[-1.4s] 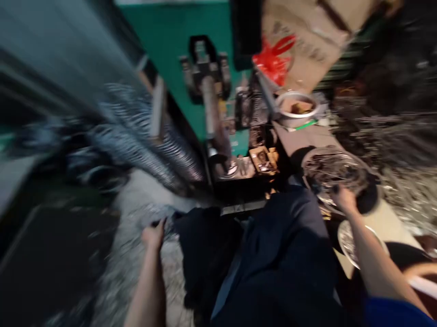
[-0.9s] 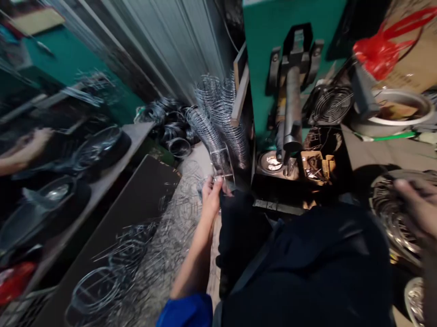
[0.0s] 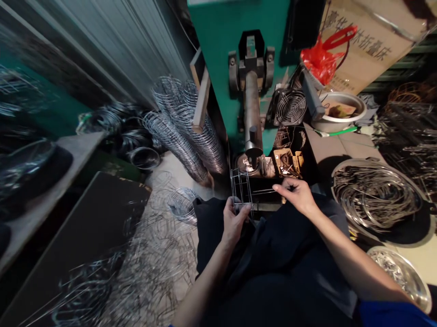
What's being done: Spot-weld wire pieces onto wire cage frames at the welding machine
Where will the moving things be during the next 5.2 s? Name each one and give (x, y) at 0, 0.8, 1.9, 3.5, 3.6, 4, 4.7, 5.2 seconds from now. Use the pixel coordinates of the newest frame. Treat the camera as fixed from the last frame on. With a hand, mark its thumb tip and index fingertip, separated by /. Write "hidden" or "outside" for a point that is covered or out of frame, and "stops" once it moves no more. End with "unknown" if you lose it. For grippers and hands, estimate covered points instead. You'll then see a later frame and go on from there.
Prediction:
wire cage frame: (240, 191) (243, 178) (245, 174) hidden (250, 174) (241, 182) (242, 188) (243, 189)
U-shaped wire piece: (264, 191) (263, 176) (264, 171) hidden (275, 176) (272, 179) (271, 193) (271, 191)
U-shaped wire piece: hidden hidden hidden hidden hidden hidden (282, 175) (272, 179)
left hand: (249, 204)/(240, 205) (252, 188)/(242, 191) (253, 178)/(244, 181) unknown
right hand: (275, 186)/(288, 195) (272, 172)/(285, 178) (271, 163)/(285, 170) (353, 205)/(356, 205) (355, 205)/(355, 203) (389, 185)/(384, 188) (307, 171)/(306, 183) (289, 177)/(295, 186)

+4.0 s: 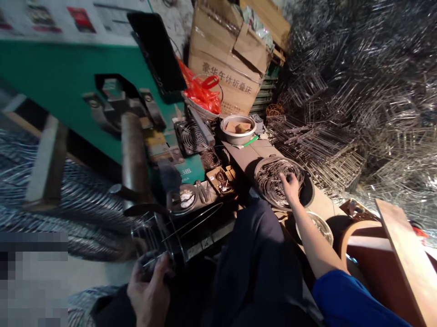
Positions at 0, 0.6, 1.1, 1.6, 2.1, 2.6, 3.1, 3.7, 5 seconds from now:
wire cage frame: (157, 241) (160, 249) (161, 250) (161, 245) (160, 242) (159, 235) (158, 258) (169, 281) (166, 240)
U-shaped wire piece: (198, 213) (199, 233) (196, 231) (194, 226) (192, 222) (192, 220) (195, 224) (199, 246) (188, 214)
U-shaped wire piece: hidden (202, 207) (196, 215) (196, 212) (196, 209) (198, 209) (200, 212) (197, 235) (184, 207)
left hand: (167, 254)/(158, 254) (173, 265)/(165, 267) (173, 262)/(167, 264) (172, 254)/(166, 255) (171, 248)/(166, 250) (171, 243)/(166, 245) (159, 277)/(151, 257) (175, 301)/(169, 280) (171, 253)/(154, 240)
right hand: (281, 173)/(281, 175) (220, 195)/(226, 203) (209, 206)/(221, 210) (205, 200)/(219, 203) (204, 196)/(215, 199) (205, 193)/(216, 196) (217, 206)/(225, 208) (217, 228)/(226, 228) (194, 196)/(212, 195)

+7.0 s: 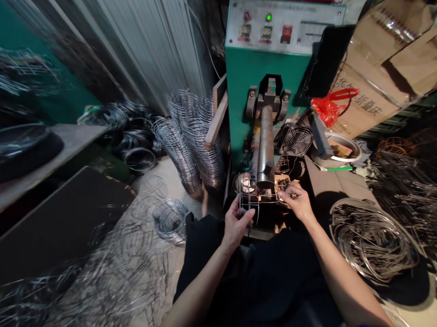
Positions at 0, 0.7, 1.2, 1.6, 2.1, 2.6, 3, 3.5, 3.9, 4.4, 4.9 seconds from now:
wire cage frame: (249, 201) (263, 316) (263, 301) (262, 306) (264, 297) (266, 298) (268, 297) (270, 296) (262, 296) (246, 247) (236, 229)
U-shaped wire piece: (268, 198) (266, 229) (270, 214) (264, 207) (261, 199) (260, 198) (260, 197) (261, 200) (260, 203) (279, 238) (267, 229)
U-shaped wire piece: (268, 195) (269, 229) (274, 213) (267, 206) (264, 199) (264, 198) (264, 196) (265, 200) (266, 202) (280, 228) (267, 220)
left hand: (253, 209)/(240, 193) (244, 246)/(245, 230) (253, 216)/(257, 214) (246, 211)/(247, 215) (243, 205)/(244, 209) (242, 203)/(244, 207) (243, 203)/(244, 207) (245, 204)/(246, 206) (222, 267)/(228, 267) (248, 274)/(233, 248) (247, 253)/(229, 230)
right hand: (278, 192)/(288, 200) (273, 235)/(275, 239) (281, 221)/(276, 216) (275, 213)/(271, 208) (273, 205)/(270, 203) (272, 203)/(269, 203) (272, 203)/(267, 201) (272, 204)/(272, 208) (276, 210)/(275, 218) (374, 311)/(377, 320) (376, 303)/(378, 304)

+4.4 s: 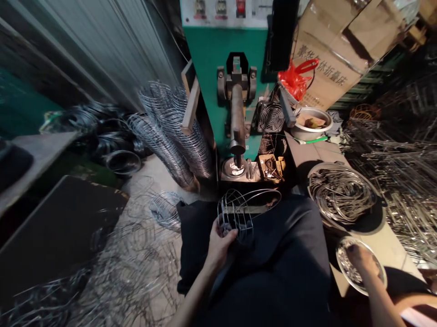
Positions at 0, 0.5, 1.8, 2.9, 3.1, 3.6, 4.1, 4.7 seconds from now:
wire cage frame: (234, 212) (223, 198) (211, 179) (212, 177) (212, 182) (236, 225) (229, 219) (221, 193)
U-shaped wire piece: (262, 200) (249, 194) (232, 179) (239, 180) (240, 183) (250, 202) (259, 220) (241, 194)
U-shaped wire piece: (261, 192) (249, 186) (231, 175) (238, 171) (239, 173) (249, 193) (259, 213) (240, 187)
small metal tab: hidden hidden (241, 168) (252, 164) (253, 167) hidden hidden hidden
left hand: (237, 229)/(224, 216) (234, 214)/(217, 200) (223, 193)/(205, 180) (221, 198)/(213, 193) (221, 204)/(212, 199) (245, 258)/(245, 243) (237, 233)/(221, 217) (232, 206)/(214, 192)
right hand: (341, 241)/(343, 247) (341, 233)/(342, 235) (241, 175)/(236, 174) (255, 166)/(251, 166) (257, 170)/(254, 170) (351, 238)/(355, 244) unknown

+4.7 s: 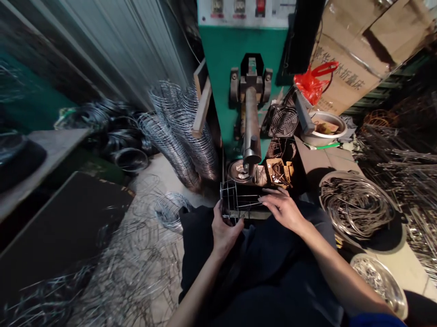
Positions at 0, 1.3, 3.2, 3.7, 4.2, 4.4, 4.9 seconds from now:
wire cage frame: (230, 201) (223, 184) hidden hidden hidden hidden hidden
U-shaped wire piece: (251, 203) (243, 188) hidden hidden hidden hidden hidden
U-shaped wire piece: (251, 195) (242, 181) hidden hidden hidden hidden hidden
small metal tab: (262, 196) (254, 177) hidden hidden hidden hidden hidden
U-shaped wire piece: hidden hidden hidden hidden hidden (331, 177) (270, 202)
left hand: (242, 216)/(223, 200) (234, 195)/(216, 182) unknown
right hand: (265, 203)/(260, 202) (256, 182)/(252, 183) (377, 224)/(375, 225) (340, 220)/(342, 218) (378, 193)/(378, 189) (345, 189)/(340, 180) (285, 199)/(299, 210)

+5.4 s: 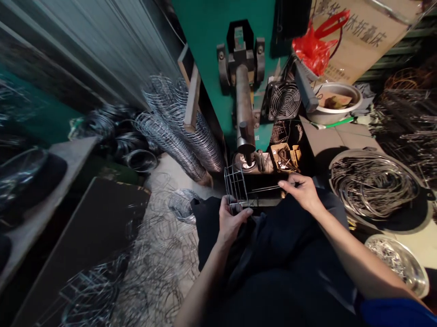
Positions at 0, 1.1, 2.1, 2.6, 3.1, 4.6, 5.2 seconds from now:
wire cage frame: (236, 185) (239, 174) (235, 169) (243, 168) (239, 185) (242, 180) (242, 178)
U-shaped wire piece: (265, 189) (262, 170) (259, 166) (271, 172) (272, 184) (267, 176) (266, 174)
U-shaped wire piece: hidden hidden hidden hidden (355, 156) (264, 167) (264, 166)
left hand: (252, 208)/(235, 204) (255, 185)/(238, 183) (254, 180)/(239, 174) (260, 180)/(243, 177) (257, 206)/(238, 193) (256, 194)/(239, 184) (256, 192)/(240, 181)
right hand: (279, 183)/(295, 192) (271, 164)/(287, 170) (282, 158)/(288, 160) (350, 193)/(347, 192) (367, 159)/(357, 165) (277, 162)/(291, 169) (277, 159)/(291, 167)

